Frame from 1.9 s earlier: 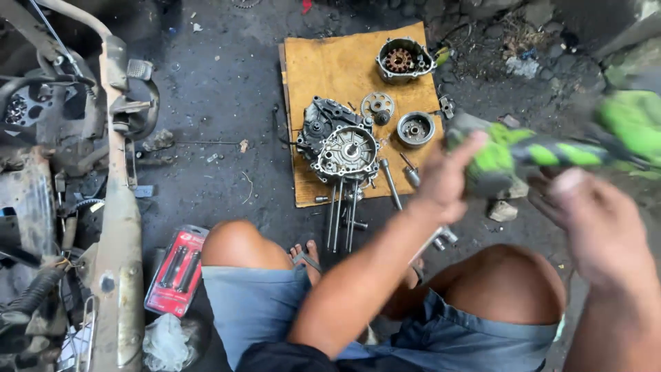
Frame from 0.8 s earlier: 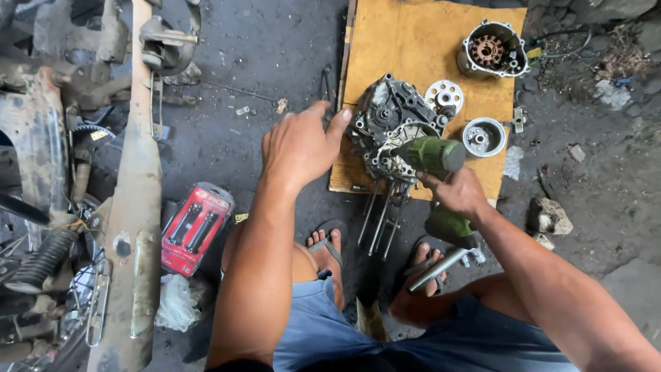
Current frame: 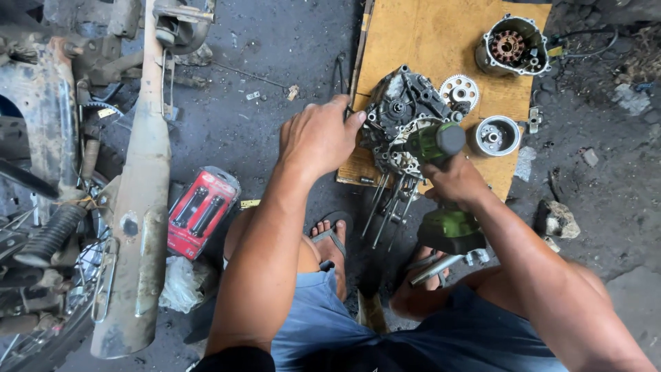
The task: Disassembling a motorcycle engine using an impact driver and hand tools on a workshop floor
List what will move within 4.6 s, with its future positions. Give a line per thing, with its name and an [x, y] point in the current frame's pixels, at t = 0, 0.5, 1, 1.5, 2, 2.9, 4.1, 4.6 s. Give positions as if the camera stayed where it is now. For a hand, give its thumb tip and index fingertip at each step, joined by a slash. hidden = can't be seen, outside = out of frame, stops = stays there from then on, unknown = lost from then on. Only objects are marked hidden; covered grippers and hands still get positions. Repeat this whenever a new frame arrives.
green cordless impact driver: [442, 170] [427, 163] [421, 161] [427, 160] [452, 151] [636, 178] outside outside
left hand: [357, 115]/[350, 102] [394, 153]/[401, 141] [393, 160]/[397, 147] [396, 159]/[401, 150] [409, 154]/[409, 145] [418, 123]/[433, 118] [381, 140]/[376, 147] [382, 140]/[377, 149]
right hand: [432, 162]/[440, 162] [417, 174]/[431, 156] [424, 181]/[428, 152] [425, 178]/[431, 161] [447, 176]/[458, 158] [602, 176]/[608, 184] [656, 160]/outside [634, 150]/[648, 141]

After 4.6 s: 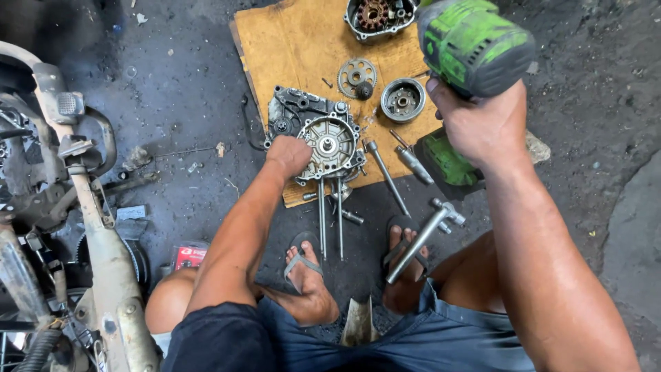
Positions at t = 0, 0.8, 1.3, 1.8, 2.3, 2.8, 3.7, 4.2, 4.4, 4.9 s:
green cordless impact driver: [470, 74] [455, 83] [451, 87] [412, 134] [369, 168] [316, 178] [298, 170] [299, 172] [298, 174] [285, 164]
deep steel socket: hidden hidden hidden [351, 116] [343, 167] hidden hidden hidden hidden hidden
left hand: [296, 157]/[295, 168] [302, 152]/[300, 161] [376, 148]/[374, 143] [356, 119]/[353, 115] [342, 174]/[331, 167] [308, 184]/[294, 165] [302, 170]/[302, 153] [299, 180]/[289, 160] [296, 179]/[285, 158] [298, 164]/[296, 162]
right hand: [433, 82]/[445, 65] [418, 89]/[424, 66] [411, 101]/[417, 81] [382, 149]/[386, 150] [359, 190]/[364, 189] [305, 189]/[308, 184] [291, 191]/[307, 167] [289, 194]/[306, 174] [286, 197]/[303, 178] [271, 186]/[284, 174]

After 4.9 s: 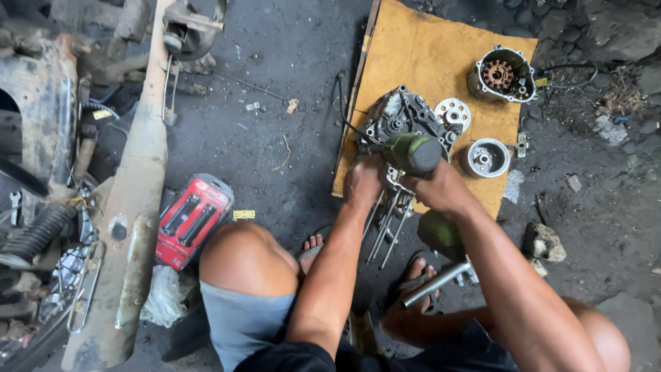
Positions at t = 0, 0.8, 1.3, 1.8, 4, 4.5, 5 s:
green cordless impact driver: [418, 165] [551, 213] [589, 229] [636, 250] [654, 295] [529, 275] [489, 265]
deep steel socket: hidden [325, 62] [325, 62] [325, 62] hidden [419, 178] [432, 189]
left hand: [385, 165]/[383, 162] [343, 109]/[343, 111] [325, 302]/[324, 282] [379, 308]/[385, 303] [341, 315]/[319, 303] [424, 182]/[417, 181] [441, 185]/[433, 174]
right hand: [396, 178]/[404, 173] [515, 213]/[515, 207] unknown

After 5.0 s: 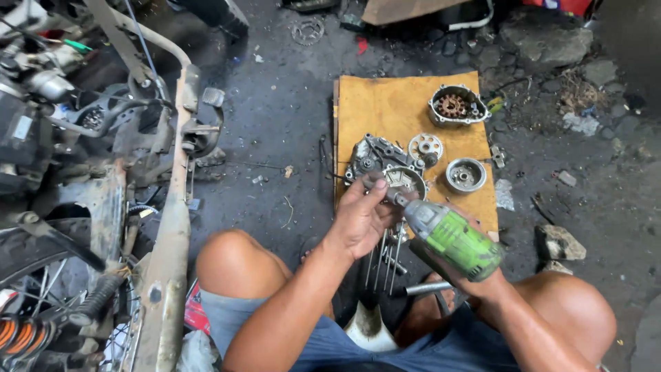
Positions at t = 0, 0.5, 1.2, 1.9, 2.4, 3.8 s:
green cordless impact driver: [452, 242] [414, 152] [366, 152] [367, 147] [391, 114] [372, 123]
left hand: [386, 183]/[381, 178] [366, 137]/[369, 141] [352, 165]/[356, 171] [351, 156]/[357, 167] [366, 120]/[371, 126] [356, 136]/[359, 149]
right hand: [419, 245]/[424, 225] [391, 163]/[398, 158] [359, 167]/[375, 154] [360, 164]/[372, 153] [374, 129]/[390, 122] [372, 139]/[378, 133]

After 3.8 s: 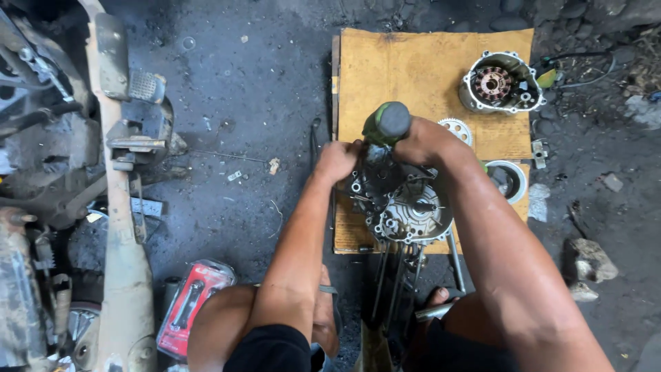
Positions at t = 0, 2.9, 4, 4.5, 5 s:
green cordless impact driver: [388, 126] [611, 293] [565, 258] [565, 297] [628, 345]
deep steel socket: hidden [384, 118] [478, 151] [533, 243] [542, 219]
left hand: [361, 134]/[364, 146] [390, 125]/[380, 124] [479, 158]/[492, 139] [545, 259]/[586, 241] [464, 261]/[428, 222]
right hand: [389, 154]/[394, 137] [626, 302]/[602, 278] [526, 271]/[531, 255] [528, 313]/[522, 305] [559, 344]/[558, 331]

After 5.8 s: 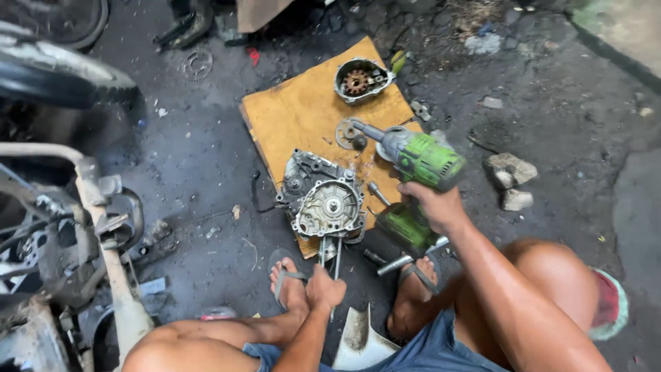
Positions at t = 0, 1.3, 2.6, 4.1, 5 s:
green cordless impact driver: [423, 174] [373, 162] [423, 126] [336, 136] [334, 137]
engine crankcase with long studs: [320, 196] [337, 217] [327, 200] stops
deep steel socket: [367, 129] [323, 139] [313, 126] [300, 145] hidden
left hand: [340, 286]/[328, 280] [358, 290]/[335, 276] [322, 145]/[323, 135] [320, 159]/[317, 153] [318, 159]/[317, 149]
right hand: [401, 189]/[405, 187] [362, 172]/[355, 149] [394, 136]/[409, 125] [332, 154]/[338, 153] [340, 155]/[339, 149]

